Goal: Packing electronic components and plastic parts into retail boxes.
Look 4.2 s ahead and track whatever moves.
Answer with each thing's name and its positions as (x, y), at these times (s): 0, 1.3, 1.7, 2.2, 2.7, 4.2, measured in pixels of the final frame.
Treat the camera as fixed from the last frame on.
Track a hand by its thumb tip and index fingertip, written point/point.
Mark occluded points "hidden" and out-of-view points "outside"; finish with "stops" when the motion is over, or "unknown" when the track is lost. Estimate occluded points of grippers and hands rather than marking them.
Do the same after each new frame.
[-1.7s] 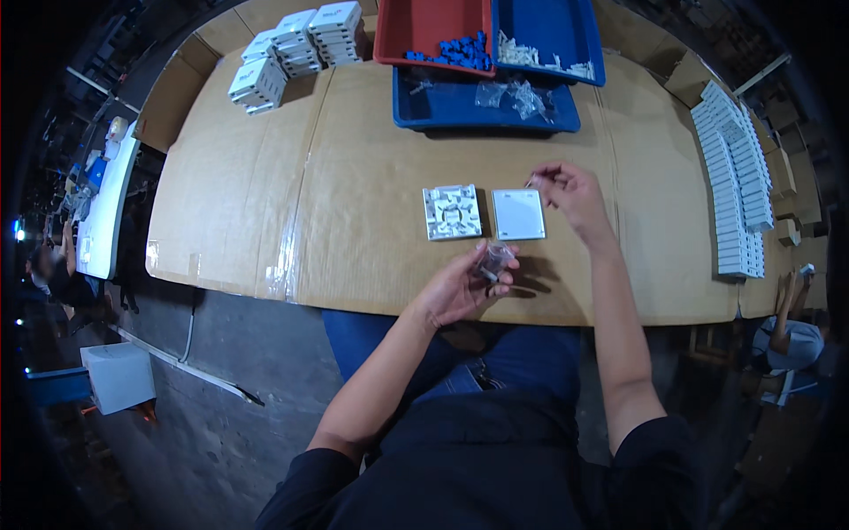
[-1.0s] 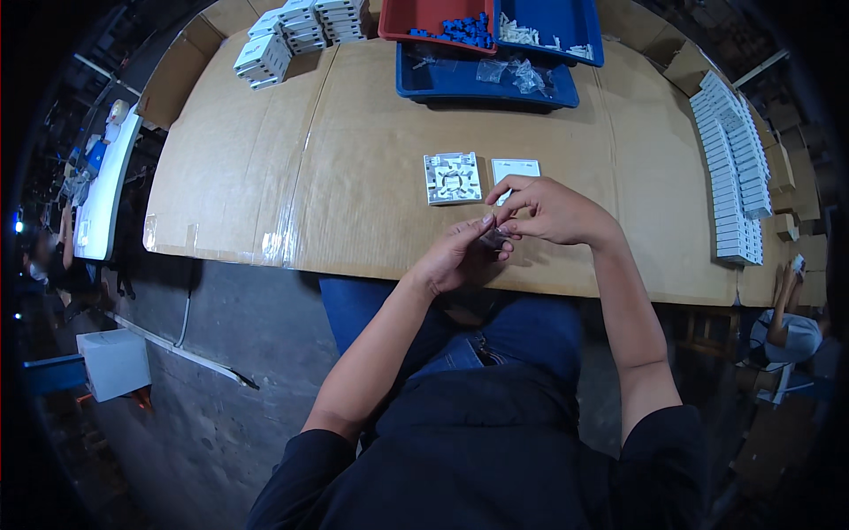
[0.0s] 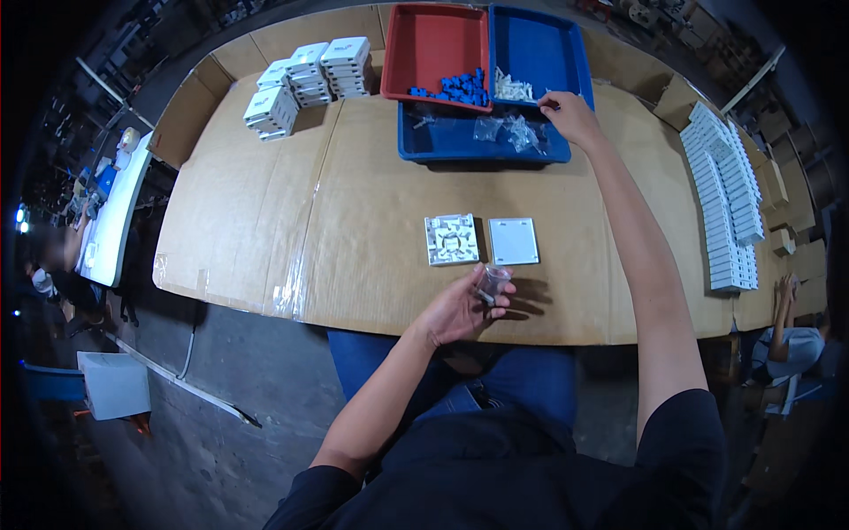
white plastic wall plug: hidden (521, 238) (509, 249) (494, 263) hidden hidden
right hand: (540, 110)/(536, 105) (528, 234)/(526, 227) (504, 279)/(497, 272) (501, 267)/(485, 266) (536, 151)/(531, 152) (554, 244)/(551, 236)

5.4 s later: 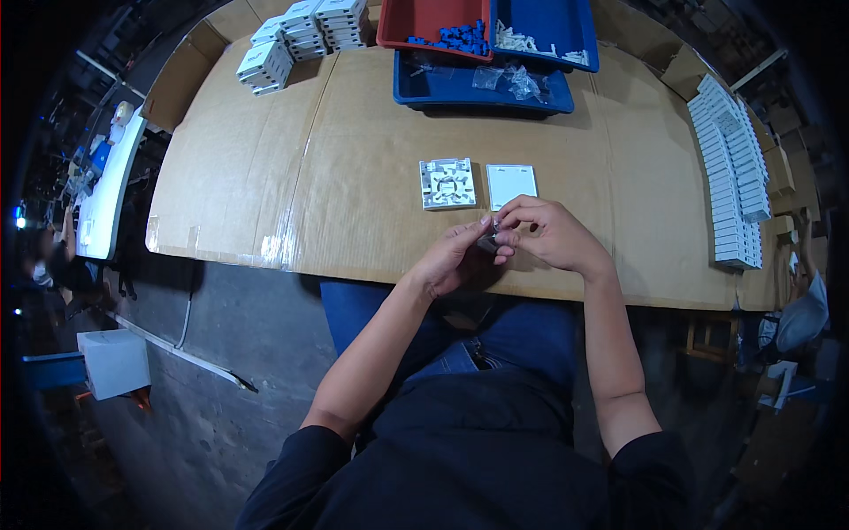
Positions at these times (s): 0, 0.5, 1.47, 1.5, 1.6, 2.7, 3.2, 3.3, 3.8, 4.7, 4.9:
left hand: (485, 218)/(509, 231) (492, 232)/(504, 244) (484, 225)/(485, 219) (483, 225)/(484, 219) (479, 225)/(479, 219) (482, 226)/(482, 218) (484, 230)/(486, 224) (487, 232)/(488, 226) (471, 228)/(488, 239) (464, 230)/(461, 227) (463, 230)/(462, 223)
right hand: (507, 235)/(503, 229) (511, 240)/(514, 238) (511, 227)/(510, 223) (511, 226)/(510, 222) (509, 225)/(508, 221) (497, 227)/(496, 224) (498, 232)/(495, 232) (501, 235)/(499, 234) (504, 247)/(503, 237) (488, 242)/(487, 217) (492, 239)/(491, 210)

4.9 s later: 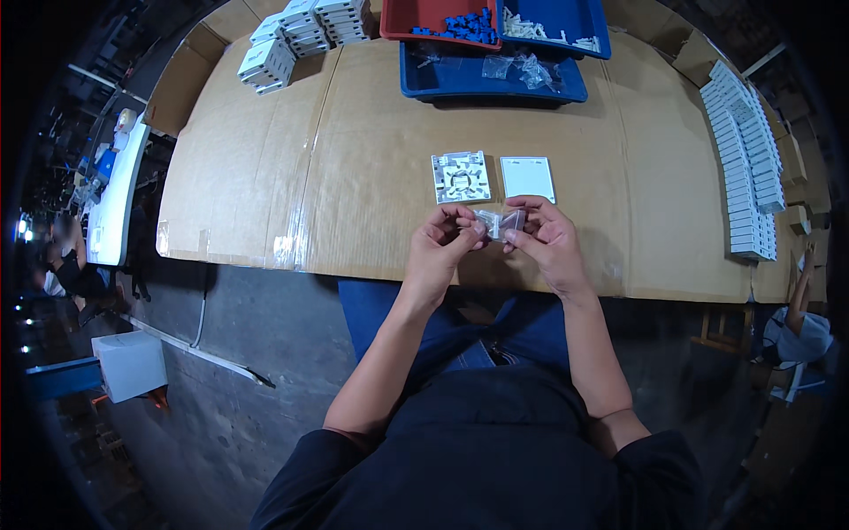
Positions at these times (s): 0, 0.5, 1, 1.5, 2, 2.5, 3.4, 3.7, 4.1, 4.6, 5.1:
small clear plastic bag: (497, 224) (497, 222) (486, 216) (462, 175) (460, 176) (456, 173) (456, 173) (456, 173) (455, 178) (453, 173) (451, 168)
blue plastic connector: hidden hidden hidden hidden hidden hidden (462, 10) (484, 116) (451, 161) (444, 162) (468, 148)
left hand: (477, 226)/(476, 218) (486, 231)/(483, 210) (467, 221)/(467, 207) (447, 181)/(448, 173) (438, 214)/(448, 187) (452, 213)/(443, 174) (457, 209)/(437, 156) (457, 204)/(433, 146) stops
right hand: (507, 234)/(506, 204) (501, 232)/(498, 207) (499, 223)/(491, 201) (482, 181)/(476, 171) (481, 190)/(481, 188) (465, 55)/(458, 48) (474, 14)/(466, 7) (479, 121)/(478, 106) (455, 172)/(453, 150) (454, 175)/(452, 162) (530, 204)/(525, 162)

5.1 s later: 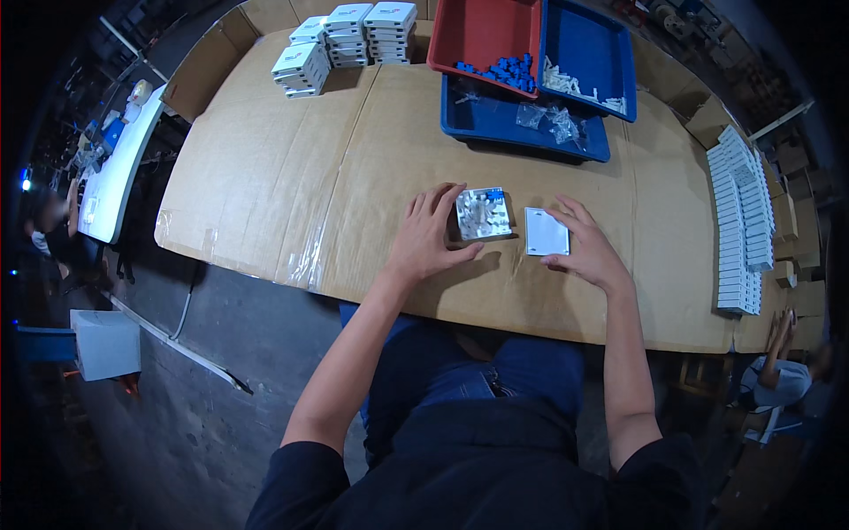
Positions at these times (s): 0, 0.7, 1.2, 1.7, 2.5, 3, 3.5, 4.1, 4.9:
small clear plastic bag: (482, 215) (500, 250) (513, 278) (520, 282) (513, 282) hidden hidden hidden hidden
white square box base: (483, 213) (474, 239) (506, 275) (513, 280) (508, 283) (500, 285) (516, 282) (532, 274) (536, 297)
white square box lid: (547, 232) (558, 245) (573, 259) (538, 258) (521, 267) (518, 281) (524, 288) (535, 283) (543, 309)
blue plastic connector: (495, 195) (512, 251) (523, 294) (532, 295) (529, 296) hidden hidden hidden hidden
left hand: (475, 246)/(460, 185) (466, 237)/(448, 200) (474, 241)/(519, 248) (480, 246)/(524, 253) (481, 245)/(522, 252) (486, 240)/(518, 245) (516, 289)/(515, 267) (505, 287)/(495, 240) (522, 316)/(521, 284)
right hand: (544, 254)/(543, 214) (549, 256)/(566, 227) (583, 249)/(547, 218) (545, 273)/(518, 241) (521, 271)/(498, 249) (518, 283)/(502, 248) (520, 290)/(525, 263) (535, 300)/(545, 263) (538, 324)/(542, 294)

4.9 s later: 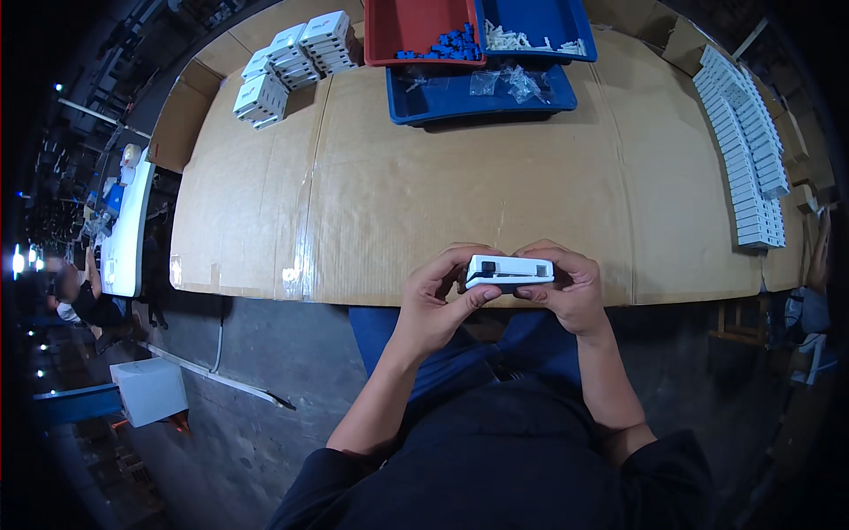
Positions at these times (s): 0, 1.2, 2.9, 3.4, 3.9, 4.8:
white square box base: (509, 266) (502, 239) hidden hidden hidden hidden
white square box lid: (509, 280) (506, 244) hidden hidden hidden hidden
left hand: (497, 290)/(492, 255) (496, 262)/(492, 238) (617, 282)/(619, 250) (640, 278)/(643, 251) (371, 218)/(359, 203) (307, 224)/(280, 223)
right hand: (520, 296)/(518, 263) (528, 265)/(544, 222) (769, 145)/(766, 151) (741, 174)/(738, 165) (483, 134)/(484, 127) (301, 48)/(298, 23)

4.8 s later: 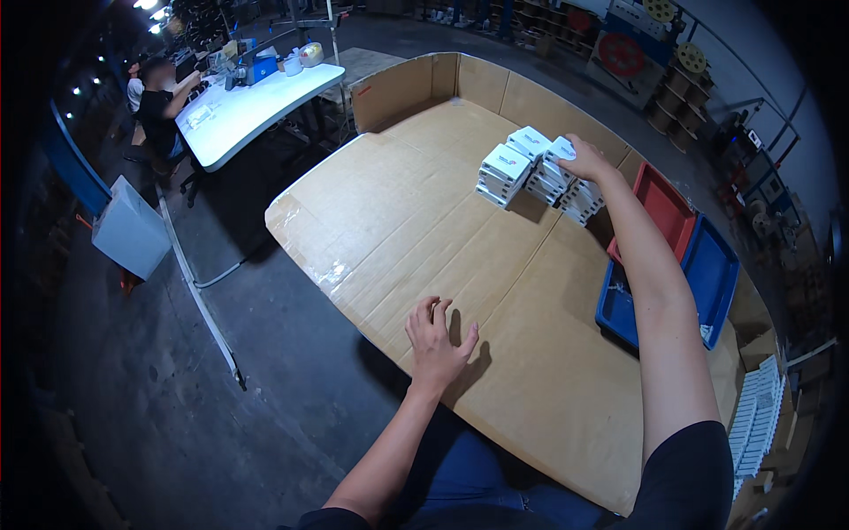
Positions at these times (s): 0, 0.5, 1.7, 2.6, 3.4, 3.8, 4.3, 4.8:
white square box with logo: (562, 150) (570, 175) (610, 446) (600, 451) (601, 438) (600, 441) (604, 444) (595, 449)
left hand: (471, 326)/(448, 302) (473, 323)/(450, 298) (605, 431)/(607, 440) (596, 436)/(597, 445) (598, 436)/(598, 403) (598, 441)/(601, 411) (602, 466)/(603, 409) (596, 470)/(597, 419)
right hand: (556, 163)/(566, 136) (575, 199)/(589, 152) (592, 464)/(617, 430) (590, 469)/(608, 438) (585, 458)/(599, 435) (585, 461)/(598, 438) (607, 446)/(593, 428) (586, 452)/(582, 435)

